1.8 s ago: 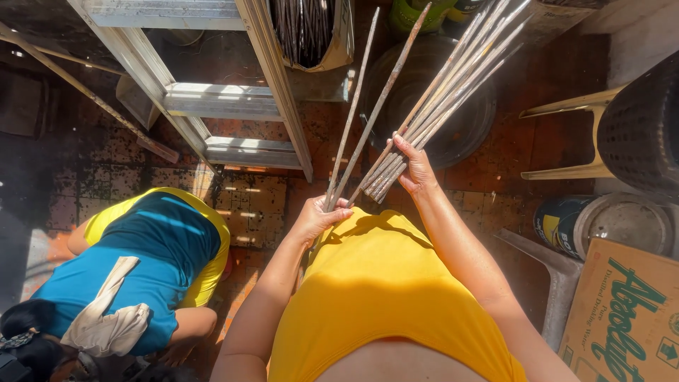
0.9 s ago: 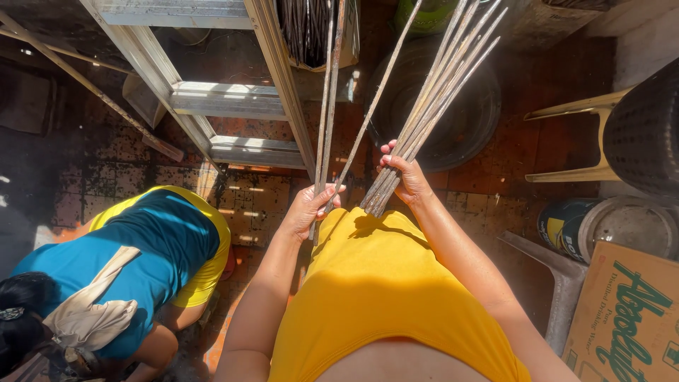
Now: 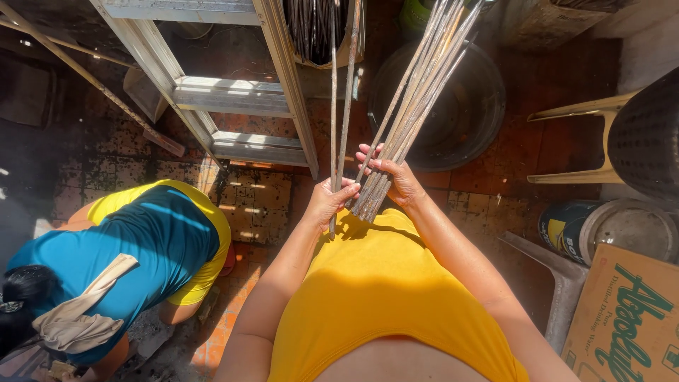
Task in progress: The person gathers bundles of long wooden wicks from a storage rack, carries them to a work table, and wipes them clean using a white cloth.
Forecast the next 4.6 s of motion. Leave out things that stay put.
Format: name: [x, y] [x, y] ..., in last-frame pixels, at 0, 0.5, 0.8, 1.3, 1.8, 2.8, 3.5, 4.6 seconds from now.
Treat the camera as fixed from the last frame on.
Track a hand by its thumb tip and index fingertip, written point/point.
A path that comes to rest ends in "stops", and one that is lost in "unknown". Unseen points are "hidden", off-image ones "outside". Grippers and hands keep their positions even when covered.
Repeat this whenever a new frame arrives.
bundle of long wooden sticks: [416, 106] [418, 105] [416, 106] [411, 109] [408, 112] [395, 109] [395, 109] [386, 120]
long thin wooden stick: [333, 111] [328, 96] [336, 91] [340, 89] [330, 107] [342, 98] [309, 33] hidden
long thin wooden stick: [347, 111] [350, 95] [351, 91] [352, 89] [346, 107] [368, 98] hidden hidden
left hand: [359, 186]/[356, 182] [336, 167]/[344, 165] [332, 167]/[333, 154] [326, 165]/[327, 147] [341, 165]/[335, 158] [355, 155]/[353, 154] [314, 58]/[313, 58] outside
right hand: [370, 163]/[376, 148] [377, 156]/[382, 146] [374, 158]/[379, 148] [372, 158]/[377, 149] [368, 158]/[373, 148] [358, 162]/[361, 154] [369, 133]/[373, 133] [365, 138]/[366, 138]

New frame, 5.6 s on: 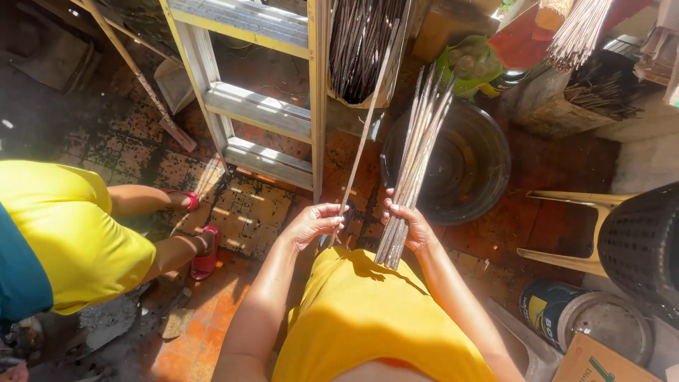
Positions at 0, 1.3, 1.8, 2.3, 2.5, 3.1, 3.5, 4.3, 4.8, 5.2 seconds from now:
bundle of long wooden sticks: [415, 164] [401, 203] [405, 207] [369, 190] [373, 179] [401, 135] [399, 137] [416, 146] [414, 163] [328, 193]
long thin wooden stick: [364, 138] [290, 270] [307, 235] [321, 177] [332, 149] hidden hidden hidden hidden hidden
long thin wooden stick: hidden hidden hidden hidden hidden hidden hidden [331, 99] [308, 210] [237, 289]
left hand: [341, 221]/[346, 208] [273, 197]/[282, 214] [277, 151]/[293, 171] [295, 82]/[292, 106] [335, 125]/[338, 133] [361, 52]/[357, 55] [364, 71]/[363, 52] [317, 118]/[327, 116] [300, 230]/[312, 213] [222, 268]/[236, 276]
right hand: [389, 208]/[388, 190] [385, 253]/[380, 232] [385, 256]/[381, 240] [353, 249]/[348, 233] [352, 225]/[350, 211] [370, 170]/[375, 165] [372, 162]/[376, 161] [387, 184]/[391, 175] [386, 228]/[388, 210] [337, 268]/[334, 246]

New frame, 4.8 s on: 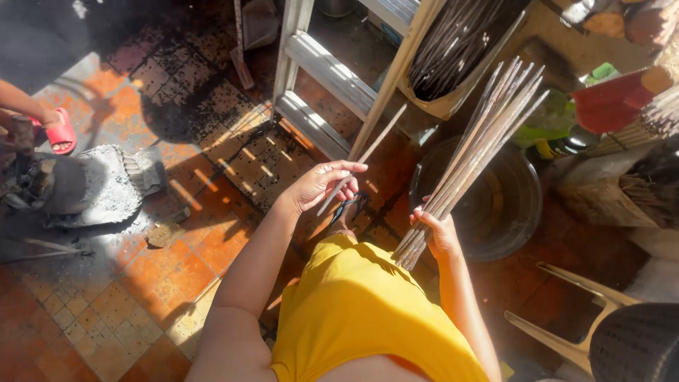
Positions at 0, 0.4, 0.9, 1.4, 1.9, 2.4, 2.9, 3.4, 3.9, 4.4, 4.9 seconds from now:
bundle of long wooden sticks: [468, 164] [365, 176] [103, 335] outside outside outside outside outside outside outside outside
long thin wooden stick: [362, 160] [267, 203] [141, 318] outside hidden hidden hidden hidden hidden hidden hidden
left hand: [347, 174]/[363, 165] [265, 177]/[270, 192] [79, 291]/[109, 292] outside outside outside outside outside outside outside outside
right hand: [416, 213]/[423, 199] [358, 227]/[362, 208] [195, 345]/[191, 324] outside outside outside outside outside outside outside outside

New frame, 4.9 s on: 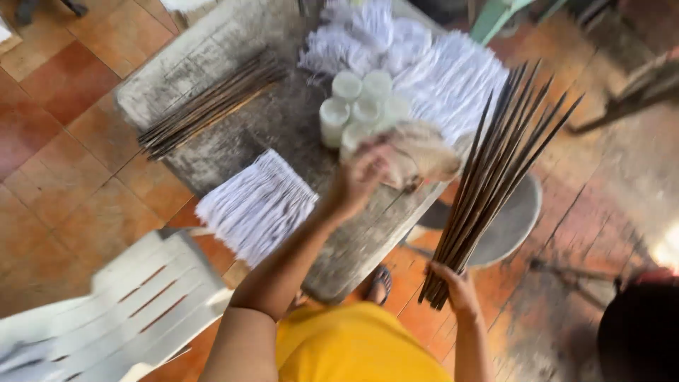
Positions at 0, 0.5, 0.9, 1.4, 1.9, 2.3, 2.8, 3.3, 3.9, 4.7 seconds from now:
bundle of long wooden sticks: [486, 191] [354, 280] [353, 324] [298, 221] [278, 195] [293, 217] [267, 220] stops
off-white wiping cloth: [414, 154] [346, 252] [307, 238] [276, 214] [250, 238] [265, 243] [312, 248] [291, 190] [312, 244] [343, 267]
long thin wooden stick: hidden hidden hidden hidden hidden hidden [257, 236] [212, 266] [176, 226] [236, 219]
left hand: [385, 164]/[392, 153] [333, 245]/[344, 239] [299, 234]/[303, 226] [254, 210]/[271, 197] [227, 229]/[237, 214] [248, 243]/[247, 231] [308, 285]/[310, 253] [287, 210]/[285, 183] [292, 265]/[290, 237] [315, 260]/[324, 245]
right hand: [433, 265]/[431, 261] [335, 343]/[338, 335] outside/[346, 381] [323, 306]/[344, 287] [313, 265]/[339, 248] [342, 282]/[350, 281] [315, 282]/[320, 282] [310, 320]/[305, 326] [298, 296]/[289, 303] [314, 299]/[297, 308]

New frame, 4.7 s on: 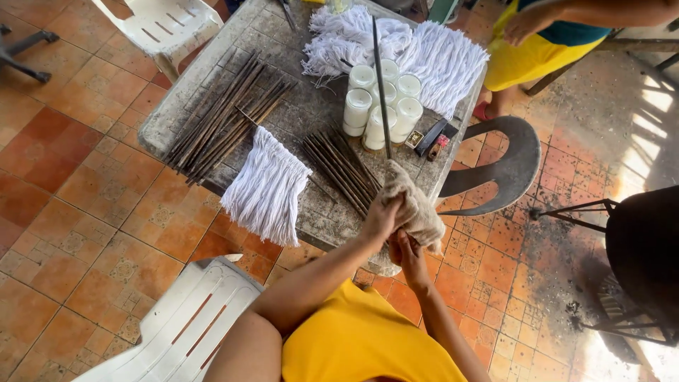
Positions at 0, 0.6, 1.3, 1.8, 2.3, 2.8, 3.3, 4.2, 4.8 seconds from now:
bundle of long wooden sticks: [345, 172] [345, 172] [345, 172] [345, 172] [345, 172] [345, 172] [350, 169] [363, 170] [367, 183]
off-white wiping cloth: [412, 208] [393, 216] [403, 242] [362, 187] [296, 166] [255, 219] [288, 211] [296, 221] [321, 162]
long thin wooden stick: [386, 133] [454, 148] [536, 160] [363, 205] [417, 254] [336, 199] [348, 198] stops
left hand: [401, 196]/[399, 187] [394, 213]/[396, 207] [403, 250]/[408, 236] [363, 173]/[353, 166] [286, 153]/[276, 150] [239, 207]/[232, 202] [275, 199]/[269, 194] [287, 206]/[282, 205] [320, 159]/[291, 148]
right hand: [404, 233]/[389, 247] [442, 208]/[428, 201] [501, 201]/[478, 196] [404, 263]/[404, 266] [435, 280]/[431, 276] [356, 226]/[349, 207] [369, 203]/[378, 200] [369, 219]/[377, 218] [375, 264]/[374, 264]

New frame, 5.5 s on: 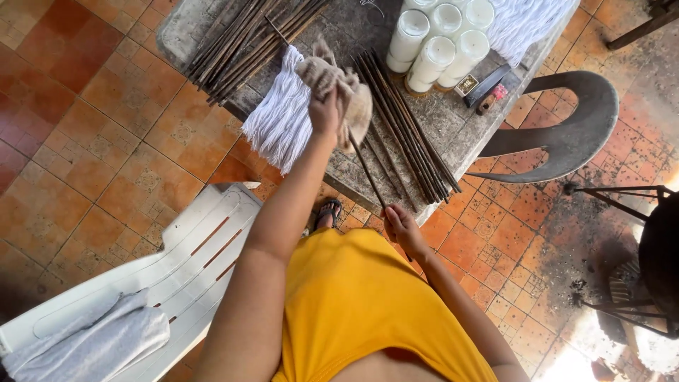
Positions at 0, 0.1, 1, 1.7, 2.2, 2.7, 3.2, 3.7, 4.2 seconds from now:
off-white wiping cloth: [339, 95] [370, 126] [352, 182] [308, 165] [382, 150] [383, 105] [400, 144] [400, 180] [300, 175]
long thin wooden stick: [363, 164] [369, 157] [414, 120] [352, 109] stops
long thin wooden stick: hidden hidden hidden hidden [381, 163] [394, 168] [391, 109] [454, 70] [425, 122]
left hand: [344, 89]/[333, 86] [377, 114]/[375, 112] [357, 195]/[355, 176] [306, 165]/[302, 153] [384, 149]/[376, 149] [392, 91]/[388, 76] [406, 151]/[405, 150] [399, 194]/[397, 164] [306, 182]/[304, 167]
right hand: [389, 209]/[381, 215] [387, 193]/[378, 199] [420, 73]/[409, 70] [388, 161]/[397, 159] [376, 182]/[382, 165] [402, 180]/[395, 182] [402, 178]/[392, 193] [417, 138]/[398, 145] [429, 109]/[418, 120]

